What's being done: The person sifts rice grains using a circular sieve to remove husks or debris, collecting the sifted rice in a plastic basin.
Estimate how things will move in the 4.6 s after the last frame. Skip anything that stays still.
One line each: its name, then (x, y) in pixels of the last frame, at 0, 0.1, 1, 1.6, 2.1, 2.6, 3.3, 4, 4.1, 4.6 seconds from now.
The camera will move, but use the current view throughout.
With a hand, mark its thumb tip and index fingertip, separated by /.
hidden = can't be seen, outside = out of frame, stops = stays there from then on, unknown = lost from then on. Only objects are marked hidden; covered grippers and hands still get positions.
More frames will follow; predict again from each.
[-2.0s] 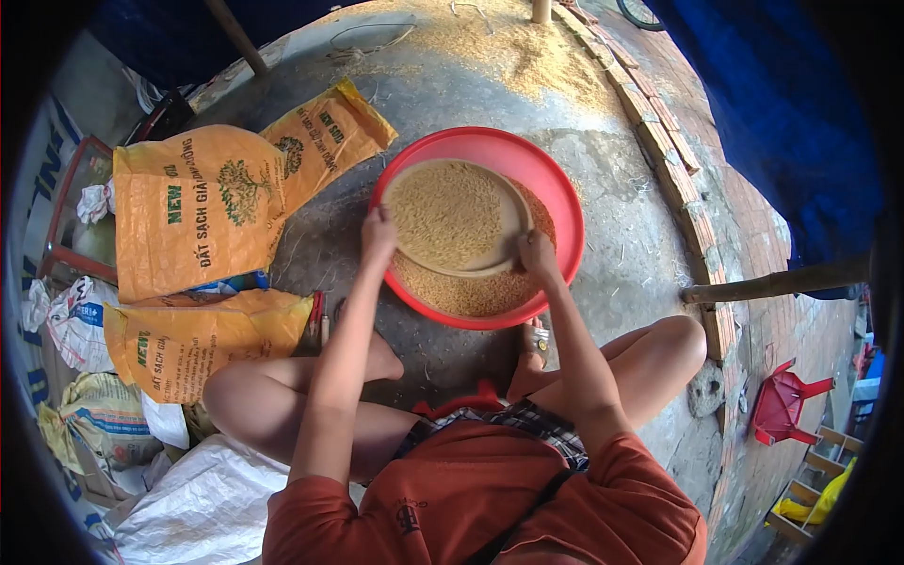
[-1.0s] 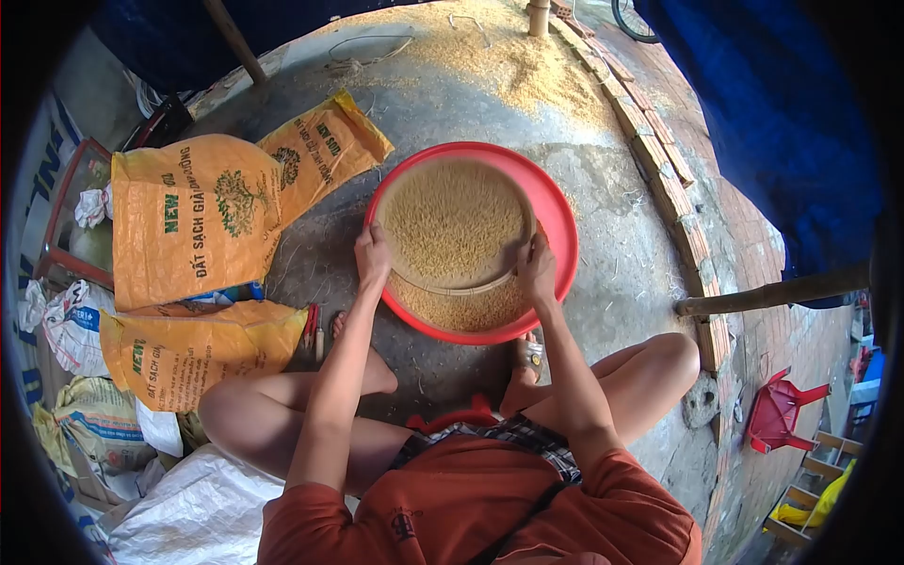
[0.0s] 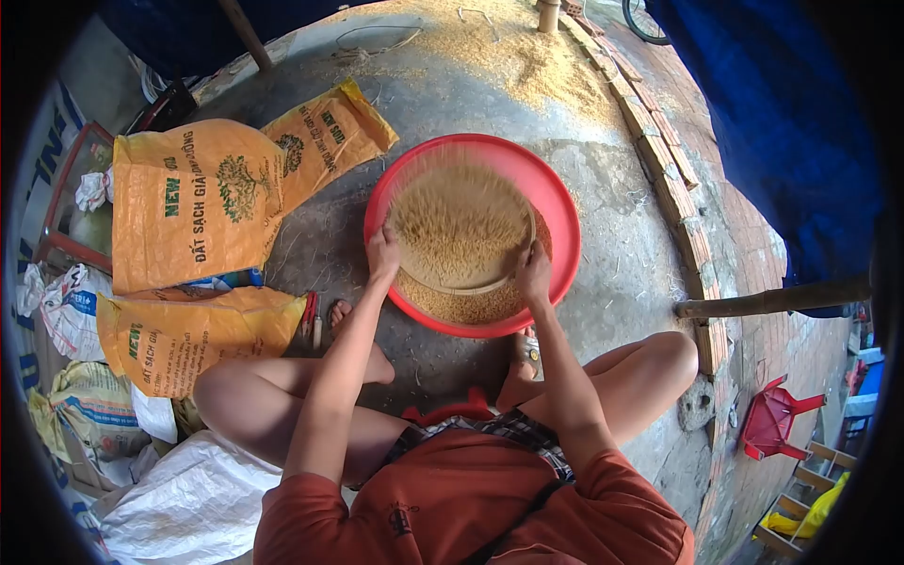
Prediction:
round tan sieve: (460, 232) (459, 239) (463, 178) (461, 194) (463, 233) (464, 224) (470, 260) (469, 214) (474, 182) (461, 212)
left hand: (385, 221)/(387, 225) (387, 228)/(390, 236) (368, 186)/(378, 190) (372, 193)/(379, 195) (390, 224)/(392, 232) (386, 212)/(389, 217) (401, 243)/(400, 253) (391, 209)/(395, 209) (379, 187)/(385, 186) (379, 206)/(384, 211)
right hand: (528, 245)/(530, 242) (525, 253)/(528, 253) (550, 219)/(550, 209) (536, 231)/(540, 228) (532, 247)/(535, 249) (532, 240)/(538, 237) (529, 276)/(530, 285) (537, 247)/(543, 241) (550, 231)/(558, 220) (535, 238)/(538, 237)

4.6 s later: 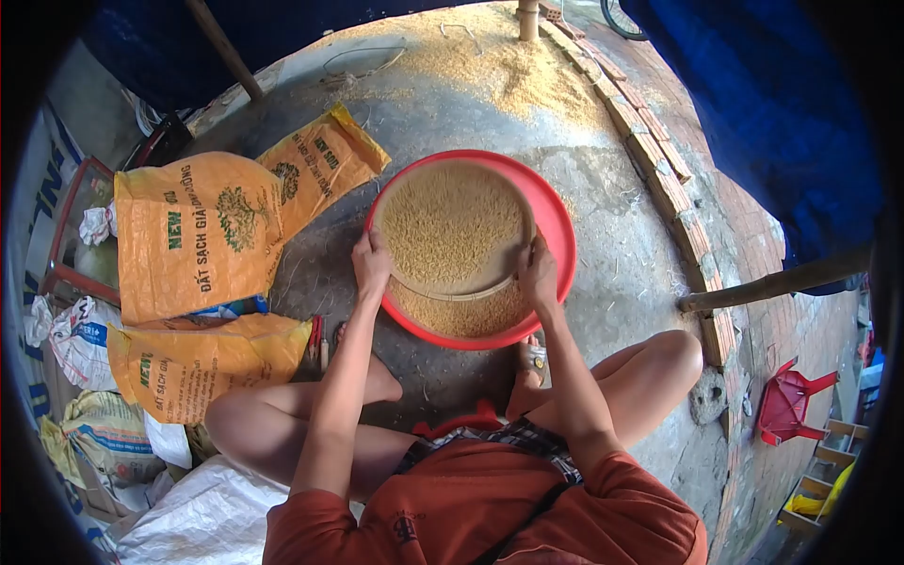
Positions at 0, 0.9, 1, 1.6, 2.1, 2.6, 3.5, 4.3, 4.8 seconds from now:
round tan sieve: (453, 229) (454, 185) (455, 239) (456, 231) (461, 177) (461, 206) (469, 252) (454, 229) (457, 255)
left hand: (374, 229)/(379, 233) (361, 213)/(371, 218) (377, 238)/(380, 244) (376, 233)/(382, 236) (363, 206)/(371, 210) (372, 211)/(380, 215) (399, 249)/(400, 254) (372, 230)/(378, 234) (385, 252)/(388, 260)
right hand: (527, 247)/(531, 247) (539, 231)/(542, 213) (528, 251)/(529, 246) (530, 246)/(532, 244) (553, 222)/(557, 210) (541, 237)/(549, 233) (531, 268)/(537, 270) (528, 246)/(532, 241) (525, 266)/(528, 268)

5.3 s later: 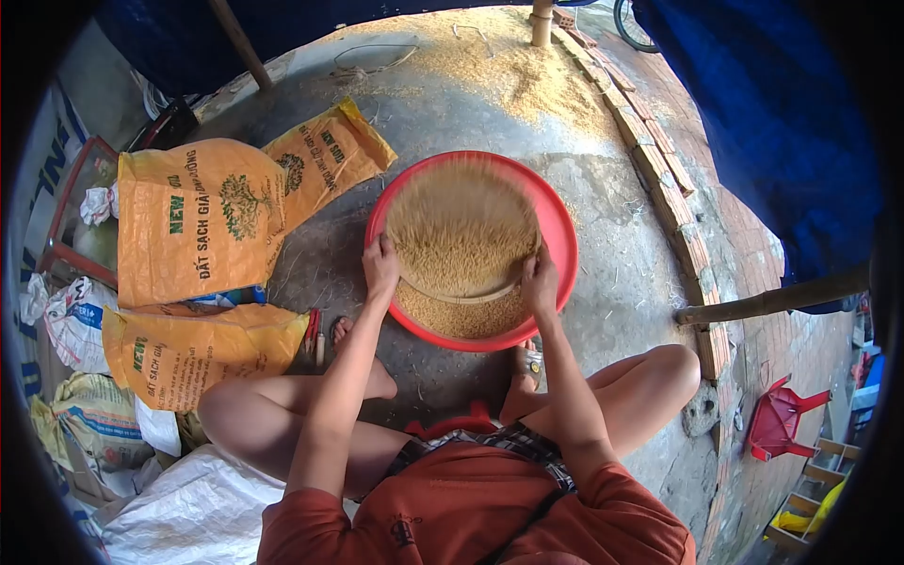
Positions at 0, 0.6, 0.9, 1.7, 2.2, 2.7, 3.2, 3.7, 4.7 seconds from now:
round tan sieve: (462, 236) (456, 233) (458, 219) (465, 187) (468, 221) (465, 256) (460, 266) (462, 263) (469, 183)
left hand: (383, 235)/(386, 237) (377, 232)/(381, 232) (376, 221)/(381, 226) (373, 201)/(380, 201) (388, 220)/(392, 223) (393, 247)/(395, 255) (392, 257)/(393, 265) (397, 252)/(398, 258) (372, 204)/(376, 200)
right hand: (534, 255)/(538, 240) (529, 254)/(532, 240) (534, 250)/(536, 238) (549, 240)/(559, 219) (538, 256)/(542, 252) (529, 276)/(533, 277) (517, 284)/(524, 286) (526, 279)/(529, 285) (554, 243)/(563, 220)

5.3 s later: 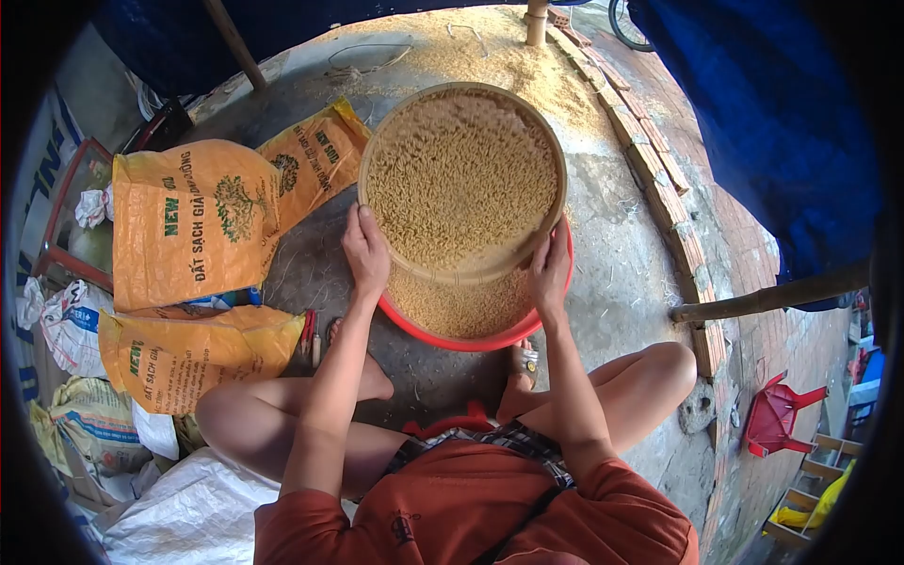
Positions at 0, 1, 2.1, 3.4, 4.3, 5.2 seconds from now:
round tan sieve: (462, 182) (456, 253) (453, 260) (452, 262) (449, 238) (455, 251)
left hand: (367, 211)/(374, 209) (385, 250)/(387, 257) (384, 257)/(385, 261) (385, 261)/(385, 263) (377, 234)/(379, 238) (382, 246)/(383, 251)
right hand: (546, 235)/(554, 216) (521, 271)/(526, 267) (514, 271)/(521, 267) (514, 275)/(520, 267) (515, 255)/(517, 256) (521, 268)/(527, 261)

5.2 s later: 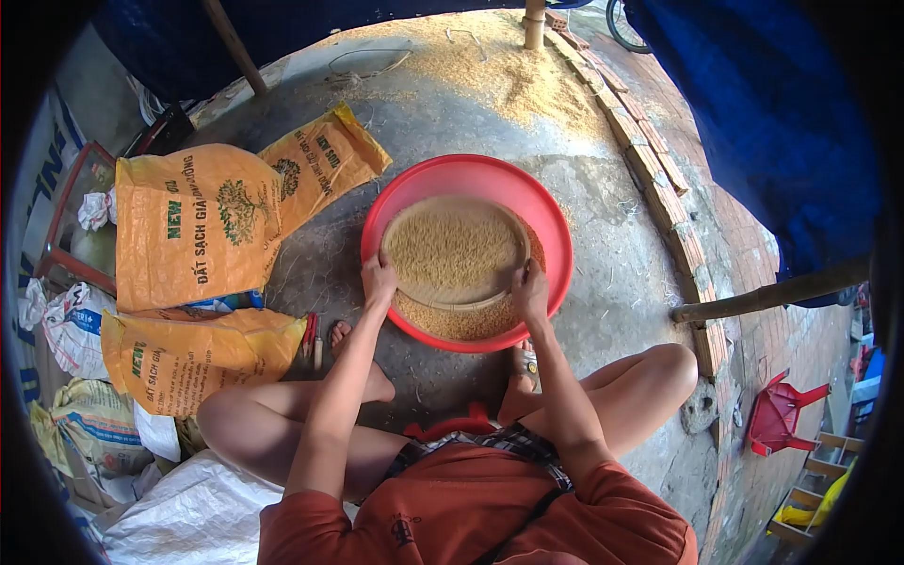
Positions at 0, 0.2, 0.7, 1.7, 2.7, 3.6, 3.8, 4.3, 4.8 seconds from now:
round tan sieve: (455, 253) (460, 195) (454, 230) (450, 253) (457, 238) (448, 254) (455, 243) (461, 194) (451, 239)
left hand: (383, 249)/(384, 253) (368, 209)/(375, 210) (377, 234)/(378, 235) (384, 246)/(385, 249) (382, 238)/(385, 238) (377, 250)/(382, 258) (387, 235)/(387, 242) (373, 214)/(379, 212) (377, 241)/(379, 245)
right hand: (521, 269)/(526, 262) (544, 244)/(549, 225) (523, 258)/(531, 245) (511, 274)/(518, 268) (527, 257)/(533, 239) (508, 272)/(515, 265) (520, 260)/(522, 260) (534, 244)/(549, 224) (517, 262)/(523, 256)

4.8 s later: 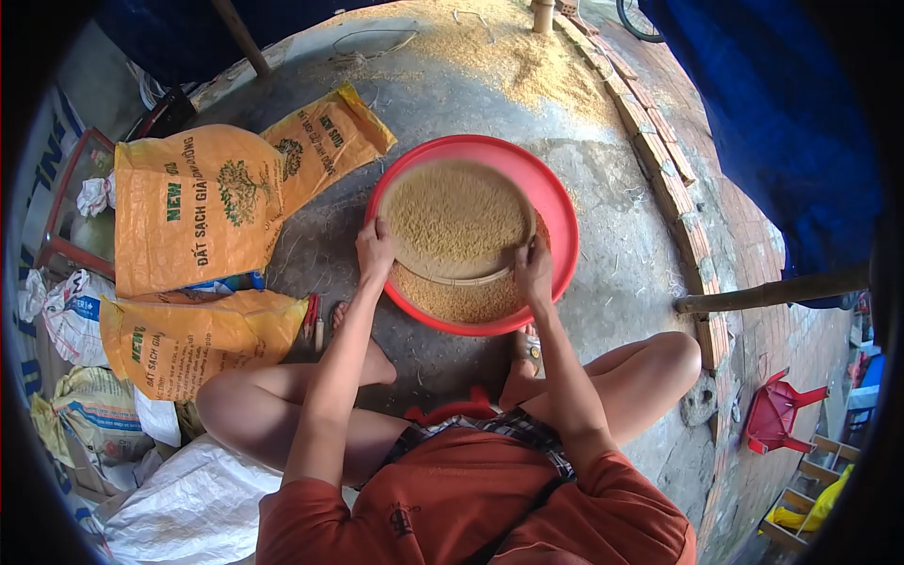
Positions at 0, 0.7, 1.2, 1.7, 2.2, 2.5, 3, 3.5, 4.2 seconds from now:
round tan sieve: (456, 220) (462, 190) (460, 223) (462, 238) (451, 220) (456, 212) (448, 222) stops
left hand: (381, 221)/(382, 225) (376, 199)/(382, 196) (385, 226)/(387, 228) (394, 239)/(395, 242) (380, 221)/(383, 221) (384, 222)/(387, 218) (375, 233)/(379, 232) (380, 218)/(383, 214) (373, 204)/(368, 198)
right hand: (523, 245)/(529, 239) (537, 230)/(549, 209) (524, 250)/(534, 235) (523, 262)/(534, 251) (514, 258)/(526, 246) (522, 250)/(537, 233) (512, 253)/(529, 234) (510, 258)/(519, 253) (497, 254)/(486, 247)

